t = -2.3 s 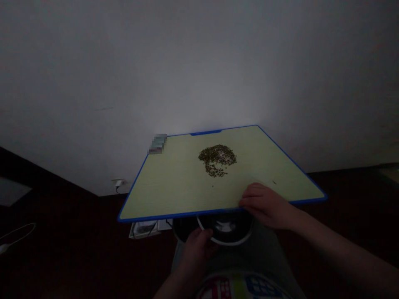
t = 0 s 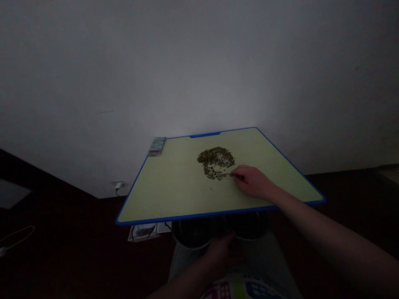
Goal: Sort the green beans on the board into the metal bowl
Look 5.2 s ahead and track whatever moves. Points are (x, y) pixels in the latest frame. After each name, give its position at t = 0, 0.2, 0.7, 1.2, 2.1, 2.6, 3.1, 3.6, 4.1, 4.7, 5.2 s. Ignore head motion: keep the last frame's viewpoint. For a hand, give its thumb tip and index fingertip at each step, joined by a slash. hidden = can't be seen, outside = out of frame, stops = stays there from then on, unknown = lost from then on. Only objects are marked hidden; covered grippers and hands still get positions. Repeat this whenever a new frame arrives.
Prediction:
thin metal tweezers: (229, 174) (230, 174) (229, 174) (227, 175) (225, 174) (223, 176) (223, 177) (221, 176) (211, 187) (205, 198) (205, 205)
small bunch of green beans: hidden hidden hidden hidden hidden (216, 182) (216, 183) (216, 183) (210, 194) (207, 208) hidden
left hand: (231, 231)/(236, 235) (231, 242)/(235, 245) (182, 239)/(182, 244) unknown
right hand: (236, 178)/(230, 177) (236, 177)/(230, 178) (237, 178)/(230, 178) (233, 178)/(227, 177) (231, 178)/(225, 178) (229, 179)/(223, 180) (229, 180)/(224, 180) (224, 179)/(220, 180) (219, 191)/(213, 192) (212, 204)/(206, 204) (214, 208)/(207, 210)

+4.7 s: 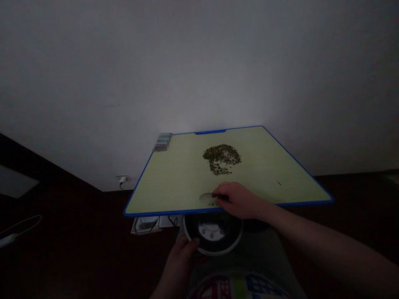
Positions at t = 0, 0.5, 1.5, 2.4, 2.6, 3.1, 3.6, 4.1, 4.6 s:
thin metal tweezers: (212, 194) (213, 201) (242, 171) (245, 170) (245, 170) (242, 171) (239, 173) (227, 189) (219, 199)
right hand: (218, 200)/(213, 201) (222, 205)/(215, 206) (248, 173)/(242, 173) (251, 173)/(245, 174) (250, 173)/(244, 174) (247, 174)/(242, 175) (244, 176)/(239, 178) (234, 193)/(229, 195) (227, 202)/(222, 204)

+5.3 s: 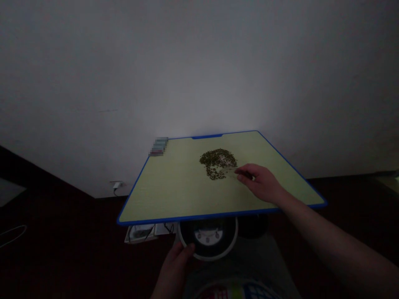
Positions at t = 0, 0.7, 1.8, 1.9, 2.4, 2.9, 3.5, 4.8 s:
thin metal tweezers: (236, 172) (227, 179) (224, 178) (224, 178) (220, 175) (222, 177) (217, 175) (206, 211)
right hand: (238, 175)/(234, 175) (231, 184)/(225, 183) (228, 182)/(222, 181) (228, 182)/(221, 181) (224, 180)/(219, 180) (226, 181)/(220, 180) (220, 179)/(216, 180) (214, 214)/(209, 217)

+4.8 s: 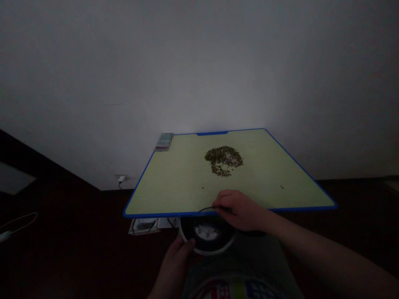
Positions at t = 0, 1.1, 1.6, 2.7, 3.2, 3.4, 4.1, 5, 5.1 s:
metal bowl: (255, 225) (255, 225) (255, 225) (255, 225) (255, 225) (255, 225) (251, 225) (236, 240) (236, 240)
metal bowl: (208, 232) (208, 230) (208, 229) (202, 227) (191, 228) stops
thin metal tweezers: (211, 208) (212, 203) (228, 204) (247, 178) (248, 177) (247, 177) (248, 176) (246, 168) (247, 172)
left hand: (197, 237)/(199, 232) (196, 237)/(198, 230) (197, 237)/(199, 231) (187, 226)/(185, 229) (183, 221)/(184, 231) (191, 229)/(185, 240) (242, 230)/(249, 231) (220, 247)/(223, 240) (221, 247)/(224, 241)
right hand: (219, 211)/(214, 214) (219, 203)/(214, 206) (235, 202)/(228, 204) (252, 181)/(247, 181) (252, 181)/(247, 180) (253, 181)/(247, 180) (253, 180)/(248, 180) (251, 172)/(245, 172) (252, 175)/(245, 176)

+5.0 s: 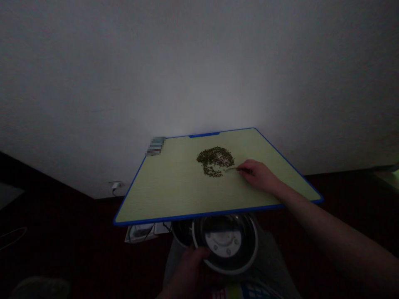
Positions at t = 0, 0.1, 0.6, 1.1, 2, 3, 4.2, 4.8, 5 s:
thin metal tweezers: (236, 168) (237, 172) (234, 171) (233, 170) (231, 171) (230, 172) (228, 168) stops
right hand: (241, 171)/(236, 172) (242, 175)/(236, 175) (238, 174)/(233, 175) (237, 173)/(232, 174) (235, 173)/(231, 175) (234, 174)/(229, 175) (234, 172)/(228, 172) stops

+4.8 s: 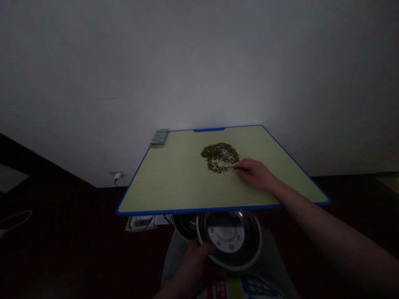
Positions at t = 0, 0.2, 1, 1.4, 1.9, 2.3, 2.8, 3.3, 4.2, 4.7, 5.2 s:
metal bowl: (229, 237) (229, 236) (229, 237) (229, 237) (229, 237) (228, 236) (223, 232) stops
thin metal tweezers: (233, 167) (231, 166) (234, 169) (232, 167) (232, 168) (230, 170) (225, 187) (227, 182) (230, 173) stops
right hand: (238, 170)/(232, 171) (236, 170)/(230, 170) (238, 171)/(233, 173) (237, 171)/(231, 171) (235, 171)/(229, 172) (234, 172)/(228, 174) (231, 190)/(226, 193) (234, 210)/(226, 211) (234, 178)/(229, 177) (233, 177)/(227, 176) (232, 176)/(226, 174)

